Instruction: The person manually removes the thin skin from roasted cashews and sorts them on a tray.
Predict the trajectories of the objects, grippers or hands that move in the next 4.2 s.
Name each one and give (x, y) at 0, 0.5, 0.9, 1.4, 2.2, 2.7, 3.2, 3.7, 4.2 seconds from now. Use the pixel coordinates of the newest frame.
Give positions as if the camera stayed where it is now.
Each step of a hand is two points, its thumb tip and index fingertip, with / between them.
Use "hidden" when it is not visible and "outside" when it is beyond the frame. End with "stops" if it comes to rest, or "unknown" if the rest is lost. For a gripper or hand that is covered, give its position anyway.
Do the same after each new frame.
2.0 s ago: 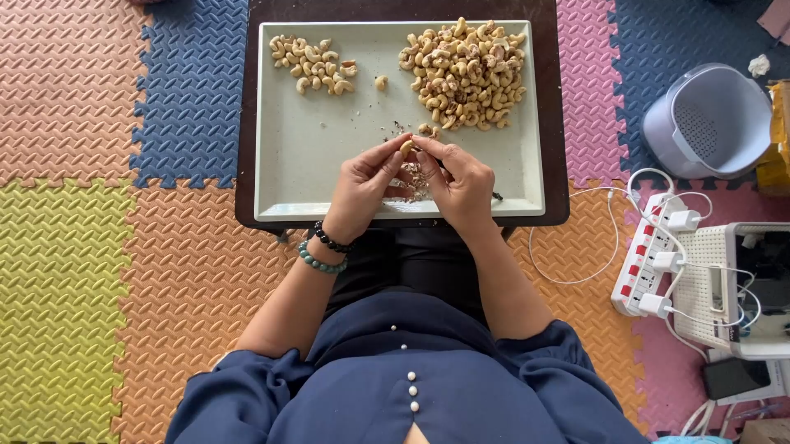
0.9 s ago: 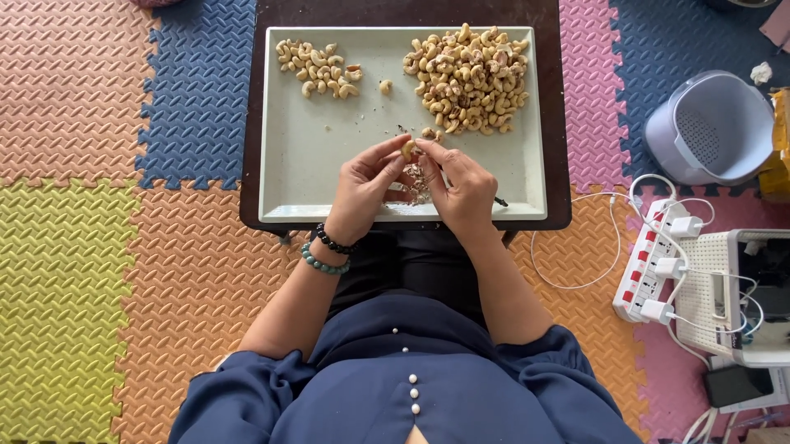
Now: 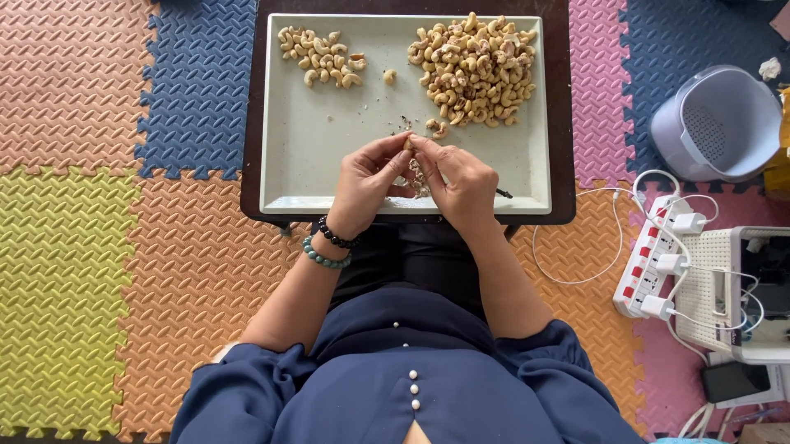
thin black peeling knife: (458, 169) (515, 173) (512, 167) (490, 154) (446, 165) (454, 168) (446, 175) stops
yellowish cashew: (409, 144) (394, 114) (382, 88) (366, 53) stops
pale cashew: hidden hidden hidden (409, 99) (407, 141) (400, 144) stops
plump cashew: (389, 76) (382, 78) (374, 86) (358, 102) stops
left hand: (409, 153)/(408, 134) (389, 81)/(393, 76) (415, 78)/(422, 80) (397, 102)/(411, 83) (405, 146)/(407, 132) (400, 152)/(396, 140) (399, 157)/(401, 147) stops
right hand: (417, 153)/(410, 142) (486, 138)/(485, 122) (482, 136)/(481, 121) (465, 124)/(461, 103) (413, 148)/(409, 131) (417, 151)/(408, 139) (407, 161)/(402, 146) stops

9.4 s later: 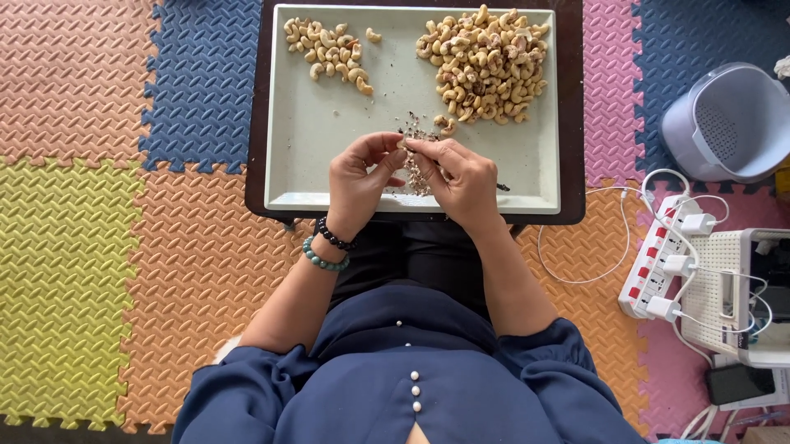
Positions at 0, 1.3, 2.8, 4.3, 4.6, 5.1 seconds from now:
thin black peeling knife: (453, 166) (455, 165) (459, 164) (492, 160) (497, 159) (501, 157)
pale cashew: (402, 144) (402, 140) (405, 139) (326, 110) hidden hidden
small pile of peeled cashews: (325, 49) (325, 49) (325, 49) (325, 49) (308, 23) (317, 38)
left hand: (403, 152)/(398, 138) (396, 146)/(397, 132) (404, 146)/(400, 132) (352, 93)/(356, 85) (384, 57)/(395, 20) (412, 92)/(392, 41)
right hand: (413, 154)/(407, 145) (414, 156)/(406, 141) (418, 144)/(410, 135) (458, 136)/(453, 117) (467, 134)/(462, 114) (469, 131)/(471, 112)

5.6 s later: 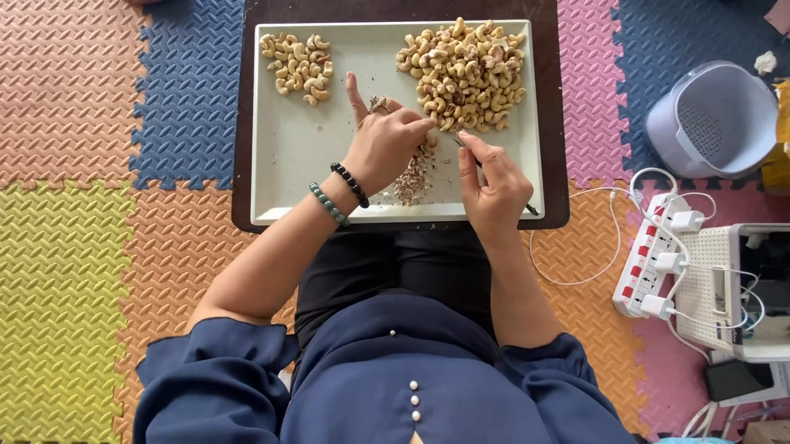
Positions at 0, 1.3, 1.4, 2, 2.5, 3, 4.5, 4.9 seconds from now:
thin black peeling knife: (491, 175) (446, 191) (445, 191) (452, 180) (444, 180) (451, 178) stops
cashew with brown skin patches: (431, 125) (401, 162) (401, 163) (396, 160) (395, 159) (396, 158) (395, 162) (396, 164)
left hand: (425, 133)/(434, 128) (402, 173)/(399, 150) (401, 174)/(399, 151) (395, 167)/(395, 155) (396, 165)/(396, 147) (399, 165)/(395, 145) (399, 165)/(396, 146) (400, 171)/(397, 154)
right hand: (464, 146)/(460, 133) (413, 172)/(408, 155) (413, 173)/(406, 157) (402, 164)/(392, 156) (402, 166)/(396, 151) (417, 160)/(407, 144) (406, 170)/(398, 156) (409, 165)/(401, 159)

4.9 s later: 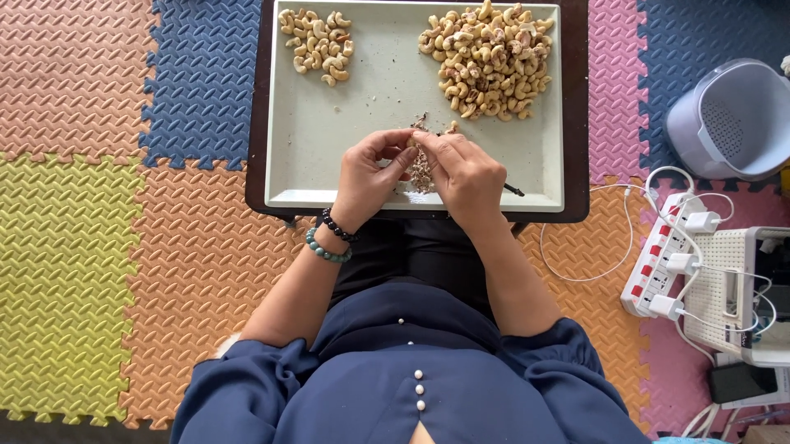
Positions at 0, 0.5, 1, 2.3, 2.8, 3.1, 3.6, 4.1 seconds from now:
left hand: (414, 150)/(411, 132) (415, 150)/(410, 134) (418, 153)/(409, 139) (417, 152)/(412, 138) (419, 150)/(415, 136) (419, 148)/(414, 135) (413, 141)/(413, 125) (404, 134)/(412, 127)

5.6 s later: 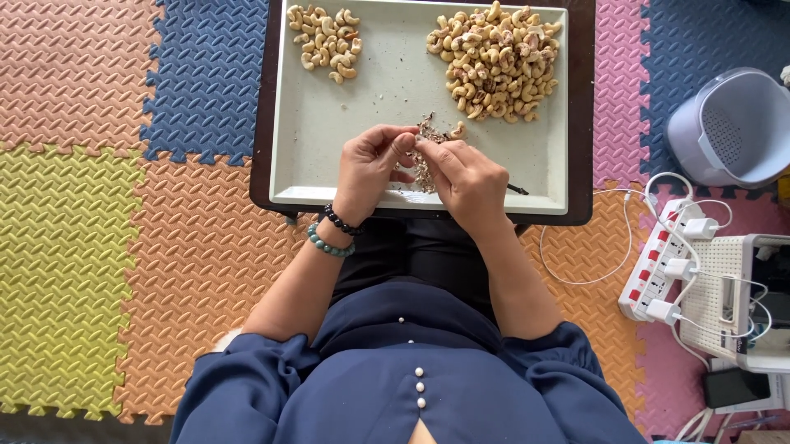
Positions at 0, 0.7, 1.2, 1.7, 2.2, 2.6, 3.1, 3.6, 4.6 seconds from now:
left hand: (409, 134)/(415, 130) (408, 134)/(410, 128) (412, 137)/(416, 132) (416, 148)/(415, 124) (414, 150)/(413, 126) (414, 150)/(412, 128) (418, 150)/(417, 128) (412, 144)/(416, 124) (414, 145)/(418, 127)

